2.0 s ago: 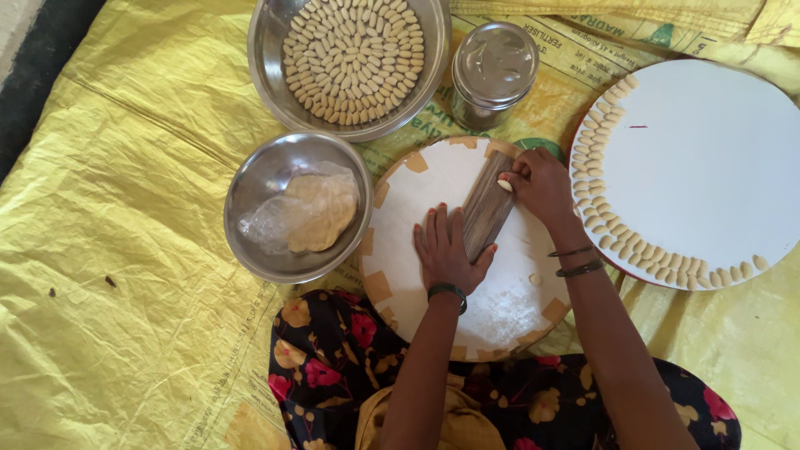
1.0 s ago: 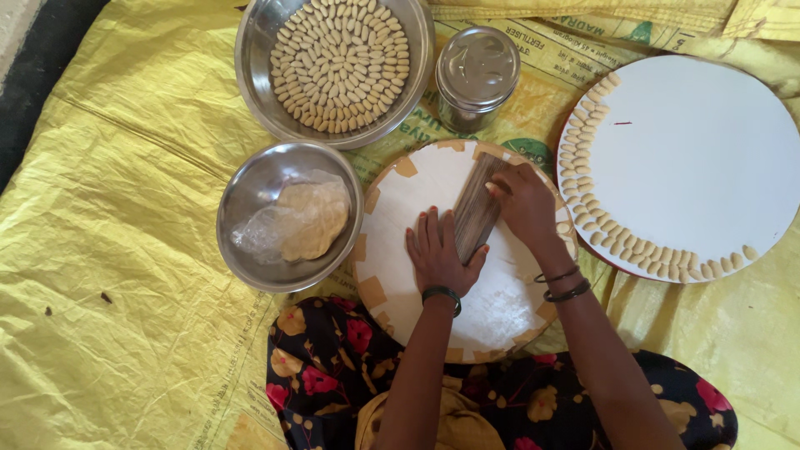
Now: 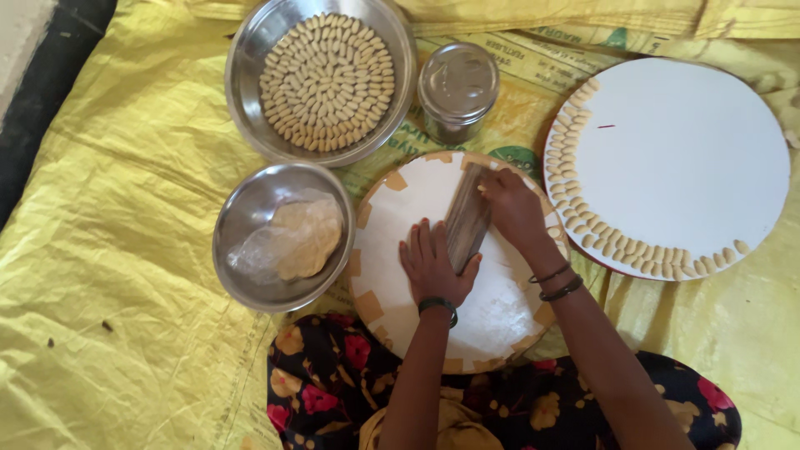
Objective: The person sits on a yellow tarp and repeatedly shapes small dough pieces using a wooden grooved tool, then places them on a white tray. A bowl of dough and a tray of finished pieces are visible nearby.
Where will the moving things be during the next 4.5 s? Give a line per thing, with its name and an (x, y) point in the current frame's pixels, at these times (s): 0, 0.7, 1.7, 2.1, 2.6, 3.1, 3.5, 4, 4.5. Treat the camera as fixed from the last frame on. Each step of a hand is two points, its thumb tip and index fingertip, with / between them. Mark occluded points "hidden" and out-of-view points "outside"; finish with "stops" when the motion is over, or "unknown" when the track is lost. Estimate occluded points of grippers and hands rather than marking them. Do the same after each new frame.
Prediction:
small dough piece: (481, 189) (615, 83) hidden hidden hidden hidden hidden hidden hidden
small dough piece: hidden hidden hidden hidden (553, 251) (492, 232) (465, 235) (466, 234) (472, 228)
right hand: (486, 194)/(482, 180) (620, 80)/(620, 74) (614, 127)/(607, 118) (582, 234)/(581, 231) (555, 244)/(560, 242) (491, 230)/(494, 227) (466, 232)/(469, 229) (467, 229)/(481, 225) (470, 222)/(485, 218)

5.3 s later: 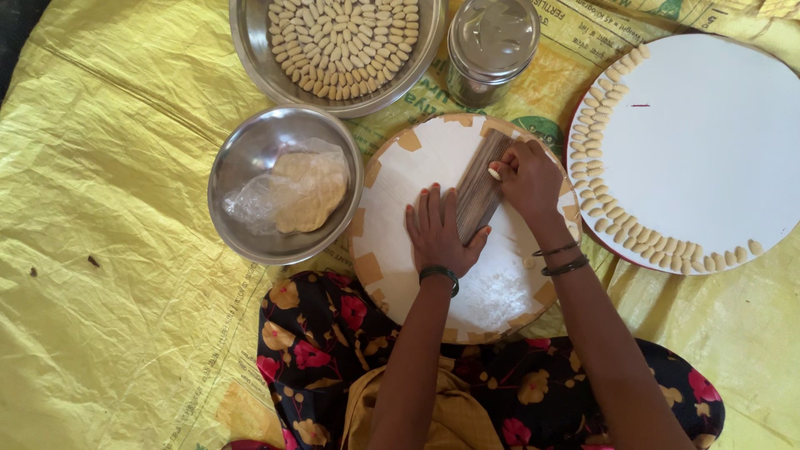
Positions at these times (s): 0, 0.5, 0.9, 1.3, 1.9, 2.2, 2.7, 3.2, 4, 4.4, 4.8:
small dough piece: (494, 174) (500, 167) (498, 166) (529, 153) (641, 94) (635, 66) hidden hidden hidden hidden hidden
small dough piece: hidden hidden hidden hidden hidden hidden hidden hidden (523, 208) (484, 188) (481, 186)
right hand: (491, 164)/(507, 164) (511, 154)/(514, 151) (502, 173)/(504, 160) (535, 159)/(536, 149) (645, 97)/(649, 90) (641, 67)/(642, 63) (651, 74)/(650, 67) (591, 206)/(591, 200) (518, 213)/(522, 203) (486, 184)/(488, 180) (481, 182)/(492, 177)

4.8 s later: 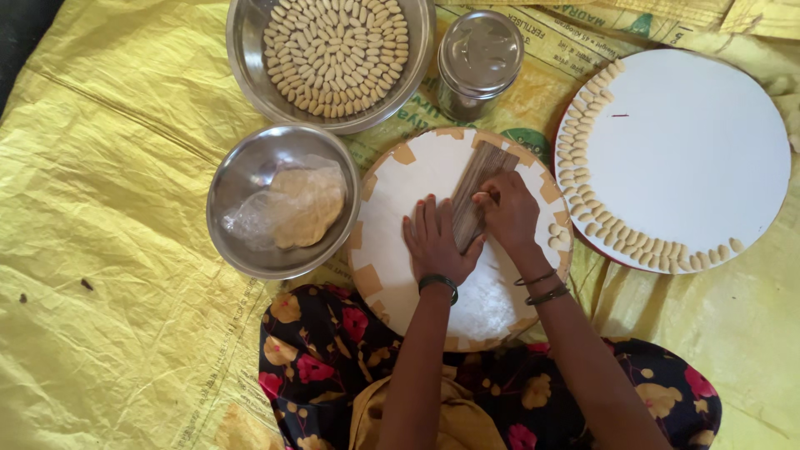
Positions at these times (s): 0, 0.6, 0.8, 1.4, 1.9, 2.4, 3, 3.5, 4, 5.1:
small dough piece: (475, 200) (479, 195) (482, 191) (488, 183) (493, 176) (492, 176) (494, 168) (500, 162) (625, 90) hidden
right hand: (475, 196)/(485, 191) (477, 187)/(494, 186) (480, 186)/(497, 184) (484, 176)/(503, 173) (490, 168)/(508, 165) (509, 160)/(507, 158) (497, 169)/(500, 162) (509, 166)/(504, 155) (630, 91)/(634, 88) (589, 217)/(587, 208)

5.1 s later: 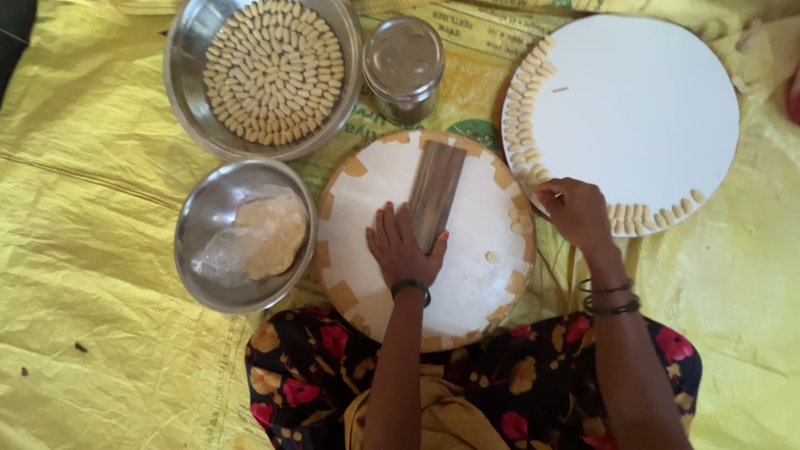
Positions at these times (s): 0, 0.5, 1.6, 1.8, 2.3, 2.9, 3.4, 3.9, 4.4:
small dough piece: hidden (515, 220) (425, 207) (427, 205) (431, 202) (436, 194) (441, 183) (444, 174) (445, 173)
right hand: (542, 199)/(539, 190) (514, 220)/(517, 220) (426, 203)/(431, 199) (427, 203)/(436, 197) (430, 196)/(444, 191) (434, 188)/(451, 184) (437, 178)/(456, 172) (452, 162)/(452, 156) (453, 173)/(448, 162)

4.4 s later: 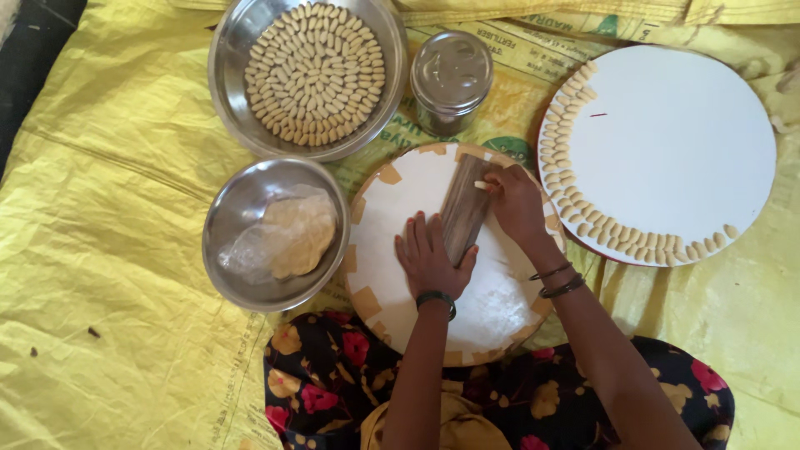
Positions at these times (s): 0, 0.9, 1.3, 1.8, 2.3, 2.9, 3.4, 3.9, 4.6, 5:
small dough piece: (481, 185) (607, 100) (598, 83) hidden hidden hidden hidden hidden hidden hidden
small dough piece: hidden hidden hidden hidden (550, 238) (509, 232) (464, 217) (464, 216) (471, 210) (473, 204)
right hand: (490, 186)/(487, 174) (611, 103)/(614, 97) (607, 86)/(606, 80) (608, 112)/(603, 107) (550, 241)/(550, 232) (505, 235)/(510, 226) (464, 215)/(468, 212) (465, 213)/(477, 204) (467, 204)/(483, 199) (469, 199)/(488, 196)

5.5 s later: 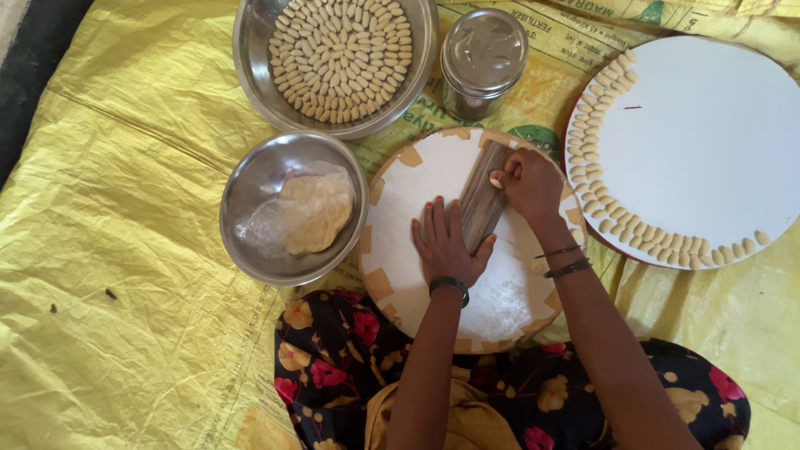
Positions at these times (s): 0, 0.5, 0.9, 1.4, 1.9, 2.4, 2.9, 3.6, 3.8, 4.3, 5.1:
small dough piece: (496, 183) (500, 176) (497, 181) (498, 173) (510, 156) (648, 68) (636, 61) hidden hidden hidden hidden
small dough piece: hidden hidden hidden hidden hidden hidden hidden hidden (570, 237) (575, 240) (519, 229)
left hand: (491, 236)/(453, 202) (491, 237)/(451, 202) (490, 237)/(451, 202) (489, 236)/(451, 201) (487, 233)/(448, 200) (488, 230)/(447, 198) (486, 229)/(447, 198) (491, 237)/(448, 201) (489, 245)/(446, 206) (493, 252)/(454, 214) (482, 254)/(456, 215)
right hand: (490, 176)/(512, 175) (495, 169)/(513, 164) (518, 162)/(516, 157) (499, 172)/(504, 164) (514, 162)/(516, 150) (650, 69)/(652, 65) (648, 63)/(642, 55) (597, 229)/(592, 214) (597, 239)/(596, 227) (575, 241)/(579, 234) (517, 232)/(523, 224)

